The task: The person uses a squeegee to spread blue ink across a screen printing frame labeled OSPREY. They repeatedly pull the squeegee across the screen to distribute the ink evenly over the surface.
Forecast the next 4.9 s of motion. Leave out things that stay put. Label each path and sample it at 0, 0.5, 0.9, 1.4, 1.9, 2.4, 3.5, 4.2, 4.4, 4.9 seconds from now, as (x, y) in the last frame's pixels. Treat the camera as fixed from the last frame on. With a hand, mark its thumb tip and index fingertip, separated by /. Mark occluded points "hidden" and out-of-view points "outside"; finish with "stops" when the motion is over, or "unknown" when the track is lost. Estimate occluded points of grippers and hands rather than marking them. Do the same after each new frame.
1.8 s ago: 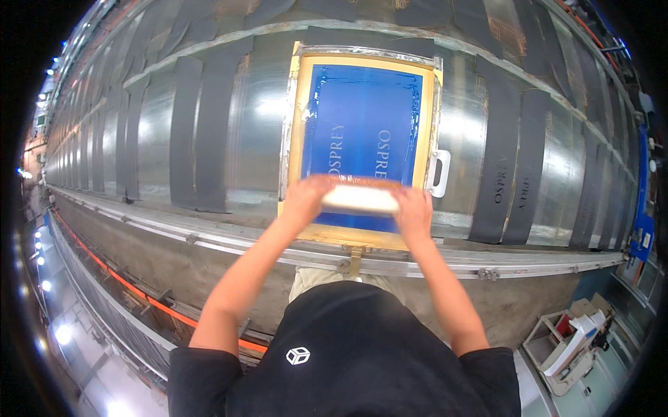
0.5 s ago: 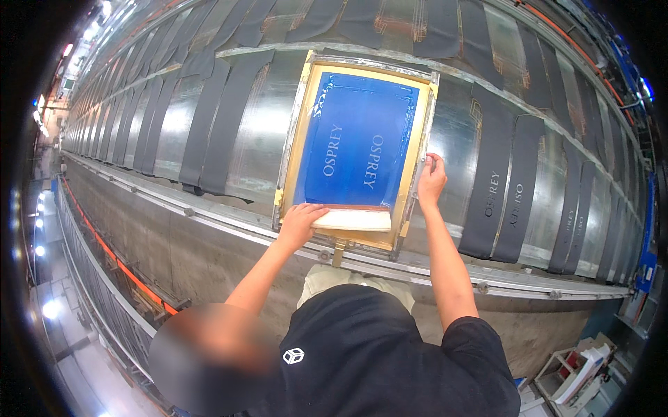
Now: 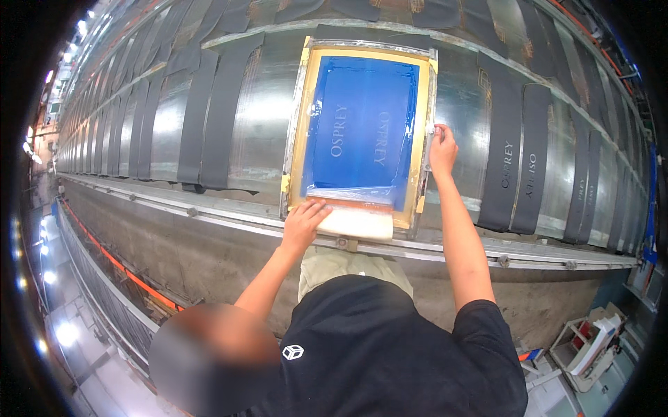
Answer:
white squeegee with orange blade: (354, 221) (373, 88) (365, 154) (369, 112) (362, 129) (353, 149) (362, 198) (291, 186) (240, 186) (221, 188)
blue OSPREY screen printing frame: (361, 136) (365, 129) (365, 129) (365, 129) (365, 129) (365, 129) (360, 129) (285, 114) (236, 123) (234, 127)
left hand: (313, 219)/(330, 205) (336, 94)/(348, 86) (327, 153)/(340, 144) (329, 115)/(342, 106) (320, 126)/(334, 117) (310, 147)/(323, 136) (319, 200)/(332, 190) (259, 196)/(266, 180) (217, 196)/(221, 182) (198, 197)/(204, 186)
right hand: (439, 129)/(437, 127) (401, 101)/(404, 86) (404, 167)/(398, 152) (405, 122)/(402, 109) (397, 135)/(395, 129) (391, 156)/(390, 148) (410, 173)/(419, 162) (361, 100)/(364, 99) (293, 110)/(297, 109) (283, 112)/(288, 112)

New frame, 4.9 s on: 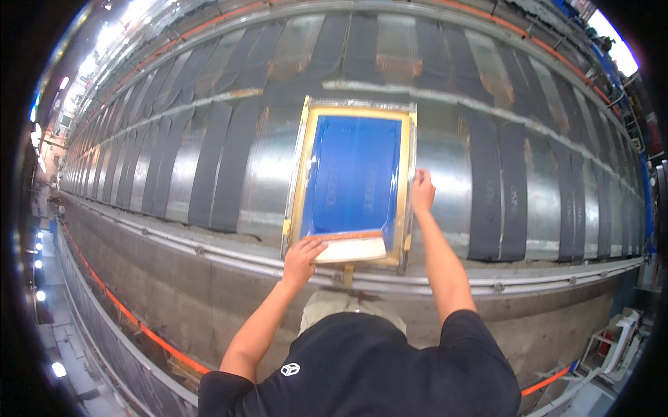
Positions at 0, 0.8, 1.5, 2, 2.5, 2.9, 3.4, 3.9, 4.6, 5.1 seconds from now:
white squeegee with orange blade: (349, 248) (361, 141) (349, 232) (364, 140) (351, 238) (363, 138) (358, 203) (360, 237) (246, 225) (218, 230)
blue OSPREY screen printing frame: (352, 181) (353, 179) (353, 179) (353, 179) (353, 179) (353, 179) (353, 179) (356, 177) (245, 172) (234, 174)
left hand: (311, 259)/(326, 245) (331, 146)/(341, 140) (315, 228)/(328, 220) (334, 142)/(342, 137) (314, 235)/(328, 229) (334, 142)/(341, 135) (325, 200)/(336, 195) (323, 237)/(333, 229) (226, 232)/(227, 220) (198, 238)/(203, 225)
right hand: (418, 172)/(417, 172) (386, 153)/(387, 137) (383, 236)/(377, 222) (388, 148)/(389, 140) (384, 245)/(380, 231) (388, 146)/(389, 138) (388, 212)/(385, 199) (424, 176)/(430, 170) (300, 161)/(304, 160) (279, 164)/(284, 161)

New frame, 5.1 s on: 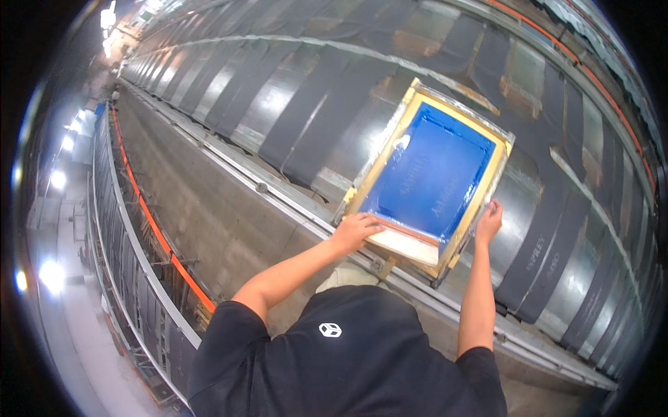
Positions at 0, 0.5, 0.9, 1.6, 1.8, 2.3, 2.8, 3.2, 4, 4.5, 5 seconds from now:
white squeegee with orange blade: (403, 243) (427, 199) (453, 140) (416, 204) (448, 147) (426, 194) (430, 178) (455, 139) (407, 234) (358, 210) (292, 178)
blue OSPREY screen printing frame: (428, 177) (430, 179) (429, 178) (429, 178) (429, 178) (429, 178) (429, 178) (429, 178) (429, 181) (375, 146) (317, 127)
left hand: (362, 237)/(382, 228) (389, 189)/(409, 182) (424, 131)/(434, 128) (383, 189)/(399, 186) (419, 138)/(426, 135) (396, 178)/(406, 176) (397, 165)/(409, 163) (426, 127)/(432, 122) (374, 225)/(387, 216) (321, 204)/(336, 195) (262, 177)/(277, 168)
right hand: (490, 202)/(491, 199) (488, 207)/(491, 203) (474, 159)/(477, 150) (446, 225)/(446, 209) (470, 168)/(474, 159) (451, 215)/(454, 203) (457, 201)/(460, 187) (473, 153)/(479, 148) (490, 205)/(499, 203) (448, 160)/(449, 160) (376, 138)/(378, 139)

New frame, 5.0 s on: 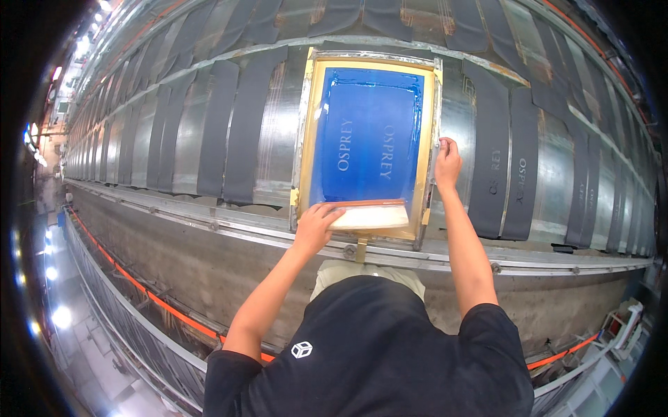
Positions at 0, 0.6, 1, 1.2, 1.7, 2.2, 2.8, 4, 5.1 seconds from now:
white squeegee with orange blade: (367, 216) (369, 177) (376, 99) (373, 128) (367, 179) (381, 104) (367, 182) (370, 206) (244, 191)
blue OSPREY screen printing frame: (367, 144) (369, 145) (368, 138) (368, 138) (368, 138) (368, 138) (368, 138) (365, 145) (239, 138)
left hand: (326, 227)/(343, 210) (329, 185)/(345, 169) (345, 105)/(356, 98) (342, 131)/(352, 123) (331, 181)/(345, 170) (347, 106)/(356, 101) (329, 183)/(341, 173) (332, 207)/(342, 198) (220, 202)/(225, 189)
right hand: (443, 140)/(441, 140) (441, 143)/(444, 141) (400, 111)/(405, 100) (402, 137)/(401, 127) (401, 186)/(396, 173) (405, 117)/(408, 108) (402, 189)/(397, 175) (432, 163)/(443, 154) (296, 126)/(302, 123)

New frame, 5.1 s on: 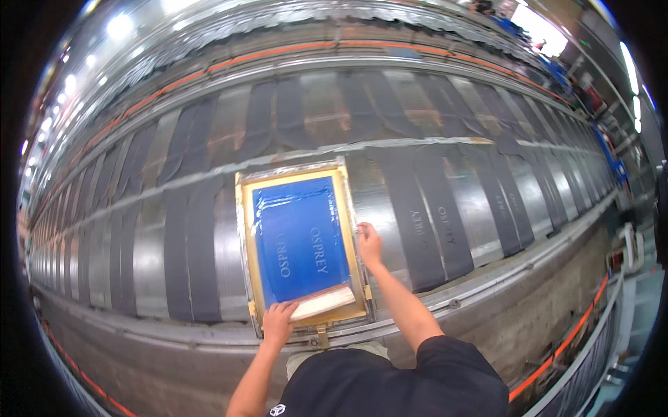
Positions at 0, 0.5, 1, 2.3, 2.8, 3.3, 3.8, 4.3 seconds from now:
white squeegee with orange blade: (320, 302) (317, 324) (304, 222) (308, 203) (313, 301) (305, 201) (310, 251) (322, 301)
left hand: (289, 320)/(297, 304) (283, 335)/(293, 319) (275, 234)/(282, 224) (281, 211)/(284, 204) (281, 308)/(290, 298) (279, 212)/(281, 202) (279, 255)/(286, 248) (287, 311)/(294, 299)
right hand: (360, 227)/(361, 225) (366, 224)/(365, 222) (345, 225)/(346, 207) (329, 205)/(331, 198) (348, 298)/(340, 288) (329, 204)/(331, 194) (342, 252)/(336, 241) (370, 232)/(377, 221)

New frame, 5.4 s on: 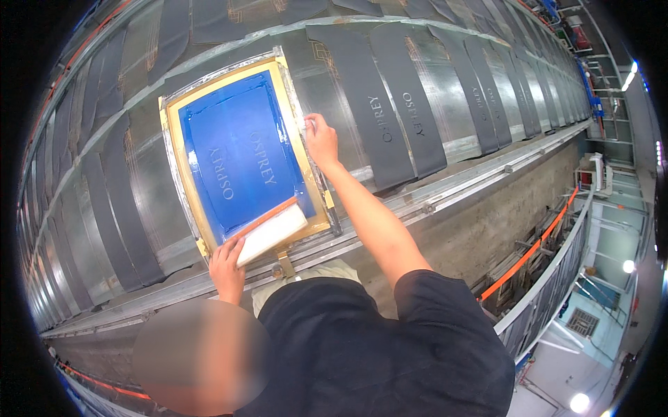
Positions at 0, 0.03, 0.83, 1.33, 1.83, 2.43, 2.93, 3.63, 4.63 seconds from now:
white squeegee with orange blade: (268, 231) (268, 234) (230, 113) (260, 212) (230, 101) (269, 217) (272, 225) (166, 273) (124, 193)
blue OSPREY screen printing frame: (242, 156) (241, 157) (237, 158) (237, 158) (237, 158) (237, 158) (246, 155) (140, 214) (140, 219)
left hand: (237, 262)/(242, 241) (237, 266)/(242, 245) (200, 133)/(207, 121) (228, 231)/(235, 215) (202, 122)/(204, 112) (234, 238)/(241, 224) (241, 248)/(244, 230) (147, 293)/(147, 278) (116, 209)/(118, 196)
right hand: (308, 121)/(308, 119) (307, 121)/(307, 119) (255, 108)/(258, 97) (296, 206)/(284, 193) (261, 93)/(258, 84) (310, 214)/(297, 202) (314, 107)/(315, 104) (169, 187)/(171, 181) (133, 195)/(132, 175)

